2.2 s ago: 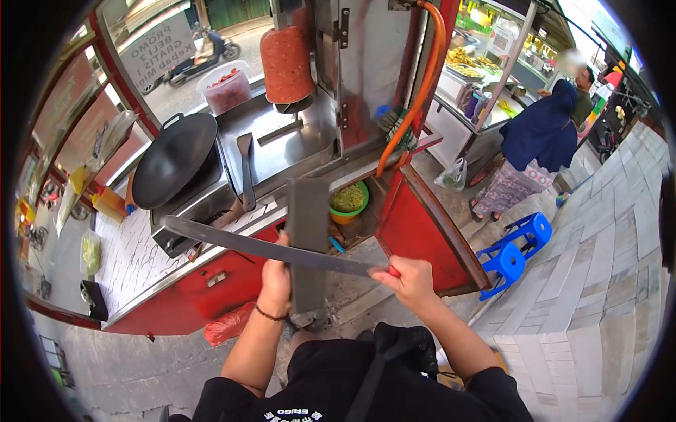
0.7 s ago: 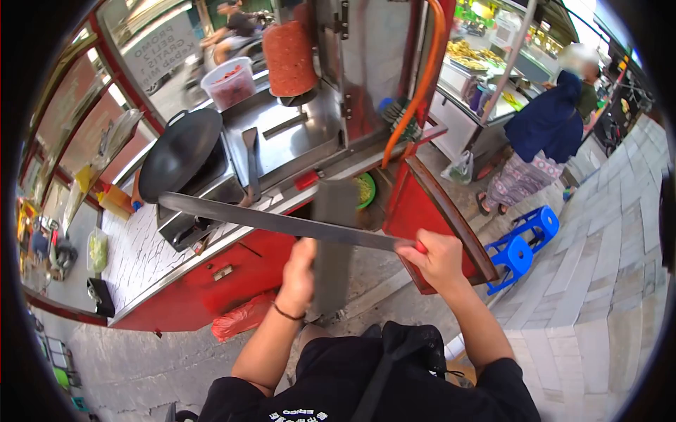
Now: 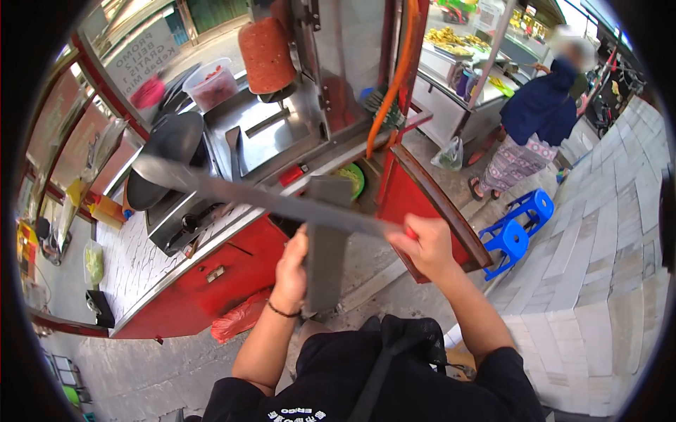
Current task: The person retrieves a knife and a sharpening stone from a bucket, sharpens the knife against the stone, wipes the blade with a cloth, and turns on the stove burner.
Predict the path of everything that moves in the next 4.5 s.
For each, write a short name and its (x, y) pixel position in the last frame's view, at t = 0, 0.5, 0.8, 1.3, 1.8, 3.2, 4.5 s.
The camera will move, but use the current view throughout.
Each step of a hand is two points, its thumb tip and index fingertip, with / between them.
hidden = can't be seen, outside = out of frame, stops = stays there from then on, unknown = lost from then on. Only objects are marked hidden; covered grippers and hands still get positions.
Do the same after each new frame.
long knife with red handle: (283, 205) (301, 208) (284, 201) (285, 200) (289, 199) (362, 233) (359, 228)
gray rectangular sharpening stone: (327, 244) (320, 241) (357, 246) (349, 243) (344, 241) (321, 233) (310, 228)
left hand: (294, 231)/(326, 225) (289, 224)/(324, 224) (324, 228)/(348, 224) (315, 226)/(339, 222) (313, 225)/(337, 220) (295, 223)/(326, 223) (287, 218)/(326, 219)
right hand: (385, 239)/(417, 241) (398, 243)/(426, 246) (389, 228)/(420, 233) (389, 229)/(418, 233) (393, 225)/(423, 231) (434, 242)/(460, 246) (430, 241)/(457, 244)

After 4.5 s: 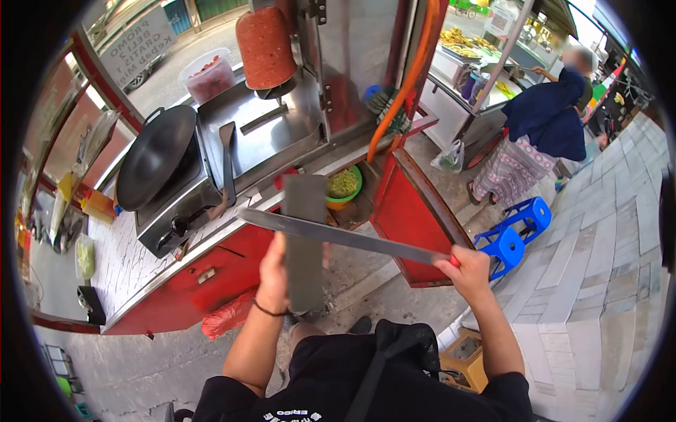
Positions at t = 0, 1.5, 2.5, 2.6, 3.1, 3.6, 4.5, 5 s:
long knife with red handle: (357, 241) (276, 194) (298, 212) (290, 255) (271, 248) (254, 217) (274, 193) (278, 188)
gray rectangular sharpening stone: (305, 245) (361, 274) (327, 259) (303, 245) (330, 253) (352, 263) (356, 272) (348, 259)
left hand: (280, 233)/(323, 234) (336, 257)/(349, 240) (301, 244)/(319, 238) (287, 237)/(308, 236) (309, 247)/(324, 239) (324, 250)/(340, 234) (332, 254)/(350, 243) (323, 245)/(345, 235)
right hand: (430, 259)/(457, 263) (372, 242)/(403, 246) (371, 258)/(395, 262) (367, 271)/(391, 273) (367, 265)/(391, 268) (369, 249)/(392, 253) (384, 242)/(408, 246) (381, 242)/(406, 248)

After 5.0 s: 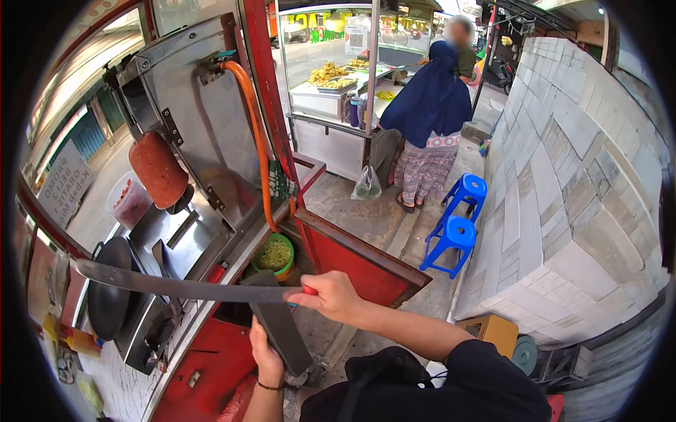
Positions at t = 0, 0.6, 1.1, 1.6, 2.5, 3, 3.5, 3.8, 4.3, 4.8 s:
long knife with red handle: (196, 291) (215, 340) (210, 337) (203, 337) (206, 340) (207, 280) (228, 312) (211, 313) (216, 296) (229, 310)
gray rectangular sharpening stone: (277, 324) (253, 315) (266, 318) (290, 324) (305, 330) (297, 331) (280, 327) (307, 330) (298, 330) (283, 330)
left hand: (250, 321)/(268, 306) (237, 317)/(259, 305) (243, 320)/(268, 309) (264, 320)/(278, 303) (286, 329)/(287, 311) (275, 325)/(287, 306) (251, 320)/(275, 313) (285, 324)/(291, 306) (272, 322)/(290, 311) (252, 324)/(276, 315)
right hand: (290, 302)/(317, 297) (294, 326)/(320, 317) (296, 317)/(323, 306) (297, 308)/(326, 297) (298, 314)/(327, 300) (299, 296)/(323, 294) (315, 315)/(341, 308) (310, 310)/(336, 302) (314, 302)/(342, 295) (320, 306)/(347, 298)

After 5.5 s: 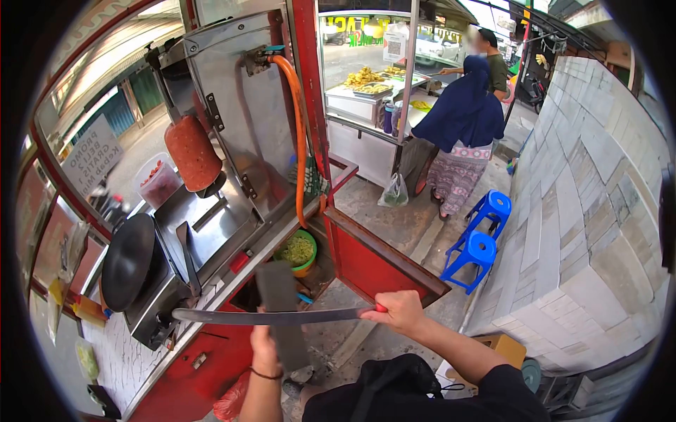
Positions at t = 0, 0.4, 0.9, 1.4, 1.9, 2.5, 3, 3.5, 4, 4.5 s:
long knife with red handle: (281, 318) (298, 320) (284, 318) (272, 315) (245, 309) (232, 283) (228, 271) (232, 258) (249, 270) (243, 270)
gray rectangular sharpening stone: (283, 315) (261, 309) (265, 318) (304, 318) (310, 321) (321, 321) (326, 321) (323, 318) (315, 319) (314, 315)
left hand: (256, 308)/(287, 306) (236, 302)/(270, 301) (239, 314)/(259, 306) (291, 323)/(288, 305) (288, 318)/(300, 304) (295, 312)/(311, 301) (305, 315)/(318, 298) (298, 306)/(315, 295) (283, 306)/(307, 302) (285, 305)/(308, 300)
right hand: (360, 316)/(385, 309) (369, 319)/(394, 313) (350, 321)/(380, 311) (343, 313)/(372, 302) (337, 302)/(369, 294) (331, 287)/(365, 280) (338, 286)/(368, 282) (339, 276)/(369, 274) (346, 281)/(377, 279) (338, 282)/(371, 279)

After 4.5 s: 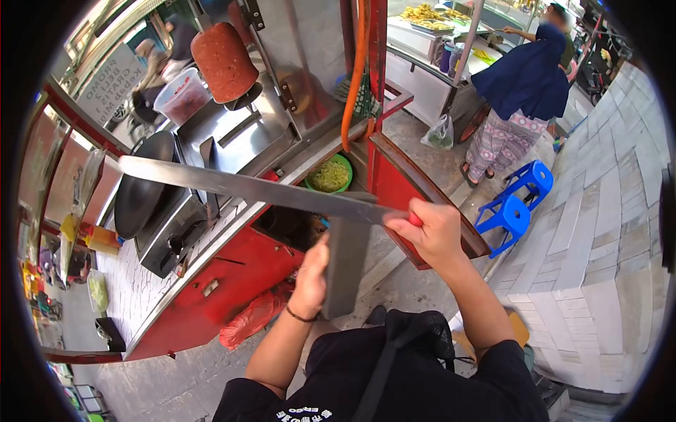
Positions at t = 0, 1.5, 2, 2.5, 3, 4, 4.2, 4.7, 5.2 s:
long knife with red handle: (270, 192) (318, 218) (346, 222) (346, 231) (345, 237) (281, 214) (288, 252) (291, 266) (292, 266)
gray rectangular sharpening stone: (348, 254) (295, 238) (277, 229) (262, 229) (251, 232) (334, 262) (266, 234) (222, 226) (214, 224)
left hand: (315, 239)/(342, 235) (258, 219)/(301, 217) (244, 215)/(289, 212) (232, 212)/(276, 213) (221, 227)/(267, 222) (311, 245)/(340, 250) (231, 222)/(266, 210) (198, 219)/(230, 208) (196, 220)/(229, 207)
right hand: (386, 221)/(423, 223) (415, 236)/(448, 237) (436, 243)/(466, 244) (432, 244)/(461, 242) (431, 255)/(461, 256) (370, 253)/(355, 233) (389, 282)/(372, 267) (396, 291)/(378, 277) (398, 285)/(379, 270)

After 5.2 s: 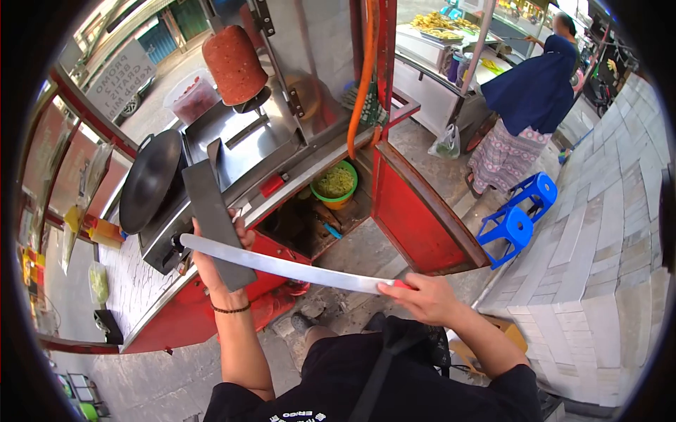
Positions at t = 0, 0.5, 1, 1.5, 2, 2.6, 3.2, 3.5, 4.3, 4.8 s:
long knife with red handle: (294, 270) (288, 260) (286, 253) (280, 234) (253, 214) (249, 265) (276, 267) (256, 267) (253, 226) (246, 245)
gray rectangular sharpening stone: (219, 225) (222, 230) (245, 236) (292, 248) (327, 264) (277, 248) (224, 239) (259, 243) (331, 267) (316, 263)
left hand: (201, 220)/(234, 209) (202, 223)/(230, 209) (218, 228)/(250, 219) (262, 234)/(293, 229) (293, 248)/(316, 239) (247, 239)/(277, 230) (199, 229)/(231, 220) (228, 229)/(263, 222) (285, 249)/(313, 246) (277, 253)/(298, 247)
right hand: (397, 293)/(379, 277) (396, 290)/(378, 274) (397, 284)/(378, 267) (395, 271)/(375, 252) (375, 266)/(354, 248) (369, 292)/(349, 277) (390, 291)/(372, 276) (379, 293)/(359, 276) (382, 269)/(361, 250) (372, 276)/(351, 258)

